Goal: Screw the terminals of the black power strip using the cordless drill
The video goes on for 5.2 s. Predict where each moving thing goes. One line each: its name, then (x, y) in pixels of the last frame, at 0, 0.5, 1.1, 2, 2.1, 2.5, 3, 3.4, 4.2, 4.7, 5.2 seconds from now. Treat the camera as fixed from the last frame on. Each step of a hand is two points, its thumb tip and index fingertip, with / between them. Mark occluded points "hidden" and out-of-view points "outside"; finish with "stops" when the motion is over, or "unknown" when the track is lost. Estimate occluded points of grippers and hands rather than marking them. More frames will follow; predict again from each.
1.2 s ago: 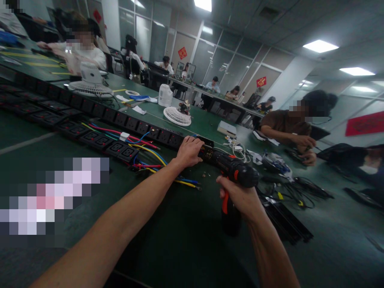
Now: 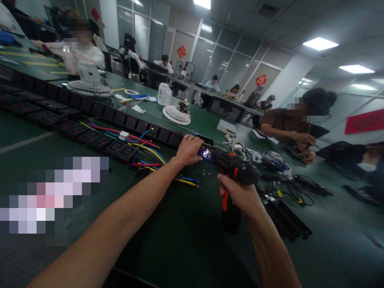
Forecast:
long black power strip: (104, 111) (104, 112) (105, 111) (107, 113) (107, 113) (107, 113) (108, 113) (109, 114) (122, 118) (130, 121) (136, 124)

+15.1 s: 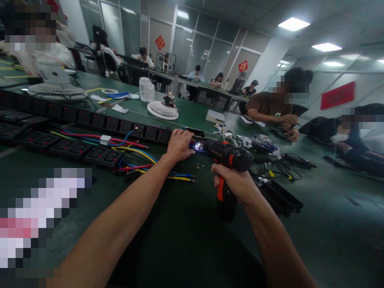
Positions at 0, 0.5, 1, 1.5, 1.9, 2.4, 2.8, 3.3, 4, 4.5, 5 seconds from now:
left hand: (193, 151)/(195, 136) (194, 150)/(195, 136) (193, 150)/(195, 137) (194, 150)/(195, 137) (194, 150)/(195, 137) (193, 150)/(195, 137) (194, 150)/(194, 136) (194, 150)/(194, 136) (194, 150)/(195, 136) (194, 150)/(195, 135) (192, 140)/(194, 136)

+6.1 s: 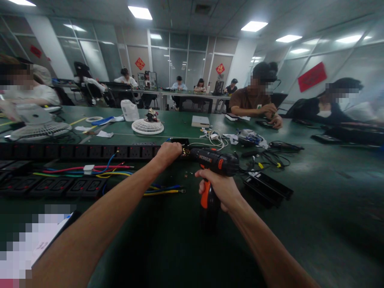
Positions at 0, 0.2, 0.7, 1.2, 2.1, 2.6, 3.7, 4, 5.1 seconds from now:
black and orange cordless drill: (214, 172) (212, 172) (213, 172) (209, 171) (207, 170) (209, 171) (206, 170) (206, 169) (209, 171)

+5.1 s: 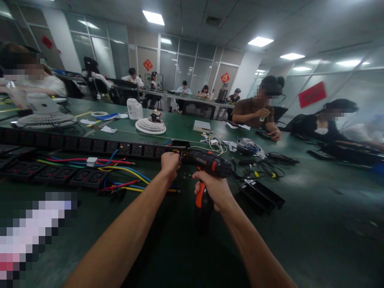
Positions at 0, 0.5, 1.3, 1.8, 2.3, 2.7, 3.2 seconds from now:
black and orange cordless drill: (208, 174) (207, 174) (197, 175) (193, 188) (192, 194) stops
long black power strip: hidden (95, 146) (91, 145) (99, 148) (111, 149) stops
right hand: (194, 175)/(195, 176) (194, 175)/(195, 176) (194, 187)/(191, 161) (201, 199)/(190, 166) (201, 199)/(187, 171) stops

